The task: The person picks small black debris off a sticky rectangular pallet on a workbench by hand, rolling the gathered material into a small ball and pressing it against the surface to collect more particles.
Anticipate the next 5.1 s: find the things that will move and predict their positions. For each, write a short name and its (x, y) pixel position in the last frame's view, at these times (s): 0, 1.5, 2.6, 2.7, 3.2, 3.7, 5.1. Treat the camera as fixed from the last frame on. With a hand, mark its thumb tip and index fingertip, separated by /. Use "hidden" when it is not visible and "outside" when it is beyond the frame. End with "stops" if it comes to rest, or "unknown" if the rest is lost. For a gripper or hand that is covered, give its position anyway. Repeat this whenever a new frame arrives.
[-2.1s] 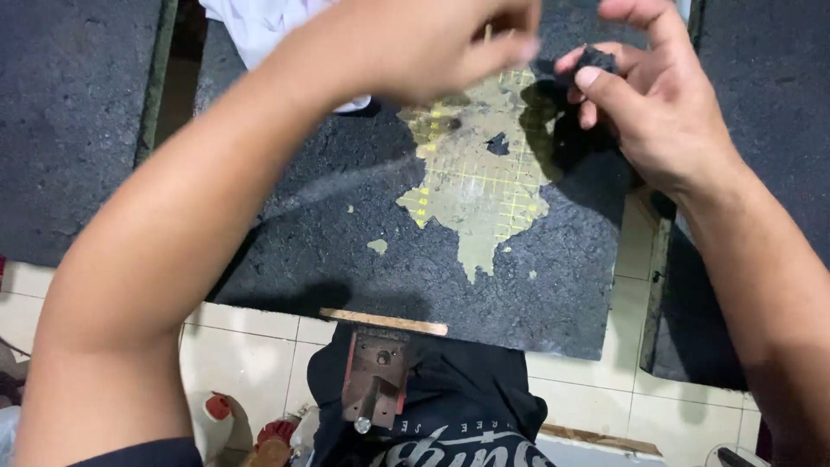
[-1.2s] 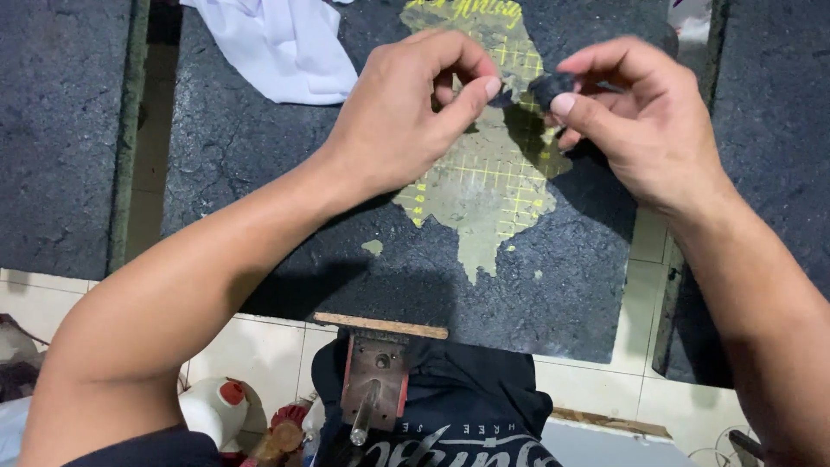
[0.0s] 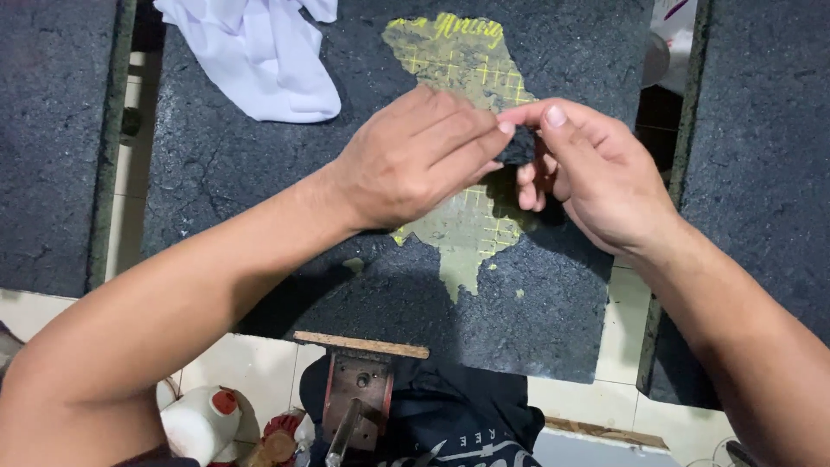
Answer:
small black ball of debris: (519, 145) (586, 116) (535, 51) (504, 71) (486, 79) hidden (441, 45)
left hand: (508, 162)/(504, 132) (467, 96)/(468, 85) (500, 220)/(517, 115) (501, 239)/(510, 123) (482, 283)/(488, 162) (489, 203)/(507, 101) (461, 288)/(478, 185)
right hand: (547, 113)/(500, 123) (597, 100)/(552, 100) (541, 72)/(551, 37) (519, 90)/(512, 45) (493, 136)/(502, 42) (490, 150)/(501, 69) (504, 265)/(501, 169)

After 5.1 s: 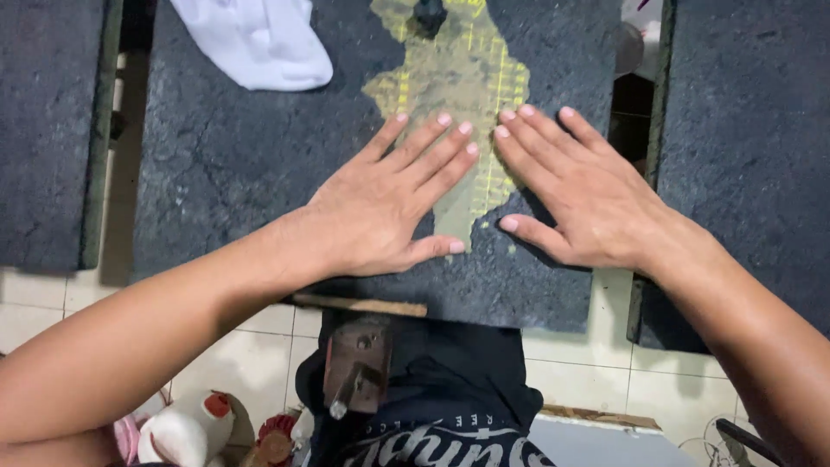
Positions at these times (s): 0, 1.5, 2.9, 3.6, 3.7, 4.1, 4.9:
left hand: (462, 249)/(475, 148) (427, 258)/(436, 225) (468, 256)/(439, 240) (464, 265)/(452, 190) (453, 271)/(448, 201) (449, 259)/(445, 212) (408, 239)/(425, 190)
right hand: (503, 224)/(496, 132) (508, 227)/(515, 219) (494, 220)/(488, 205) (502, 215)/(490, 209) (501, 220)/(485, 213) (497, 234)/(479, 223) (495, 220)/(486, 215)

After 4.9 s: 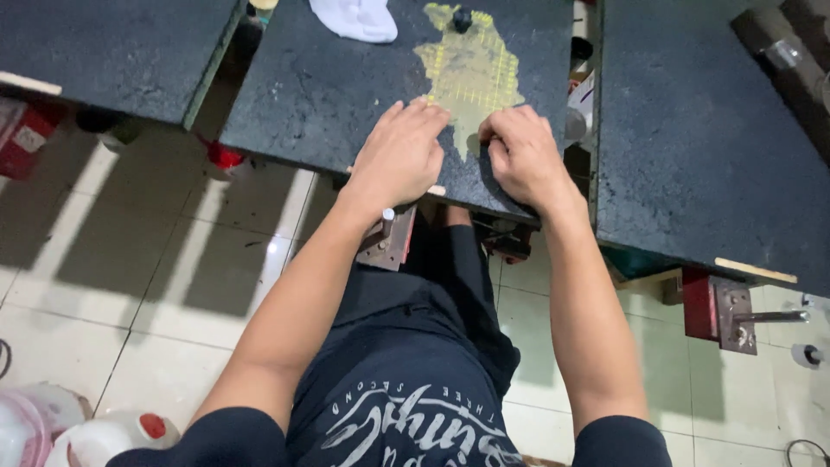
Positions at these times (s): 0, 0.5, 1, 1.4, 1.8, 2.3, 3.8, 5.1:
left hand: (435, 142)/(448, 116) (465, 156)/(457, 128) (463, 162)/(460, 133) (467, 165)/(458, 134) (457, 155)/(456, 134) (451, 150)/(441, 153) (438, 135)/(444, 139) (439, 140)/(450, 128)

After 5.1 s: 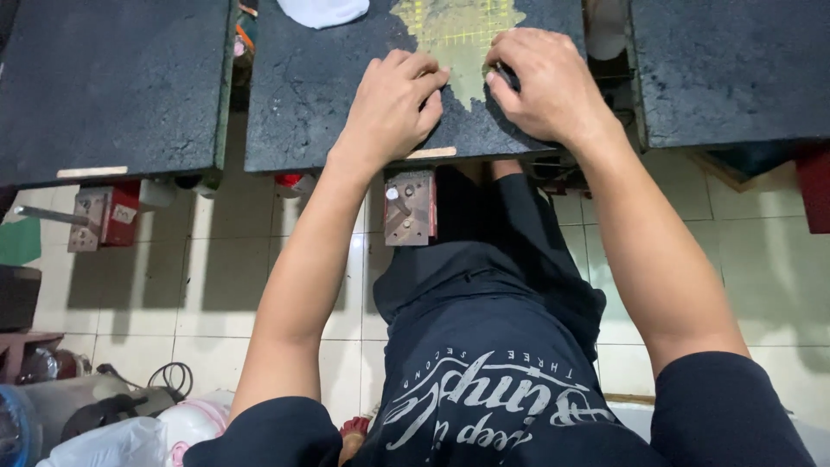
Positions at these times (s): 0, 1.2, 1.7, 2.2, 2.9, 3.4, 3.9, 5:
left hand: (435, 92)/(446, 74) (453, 104)/(460, 67) (443, 112)/(448, 92) (455, 117)/(454, 40) (439, 114)/(435, 95) (449, 112)/(445, 75) (438, 99)/(437, 89) (434, 76)/(428, 81)
right hand: (491, 75)/(493, 61) (490, 76)/(494, 63) (489, 78)/(490, 60) (492, 77)/(489, 63) (489, 84)/(490, 60) (486, 84)/(487, 62) (493, 78)/(486, 48) (451, 85)/(464, 100)

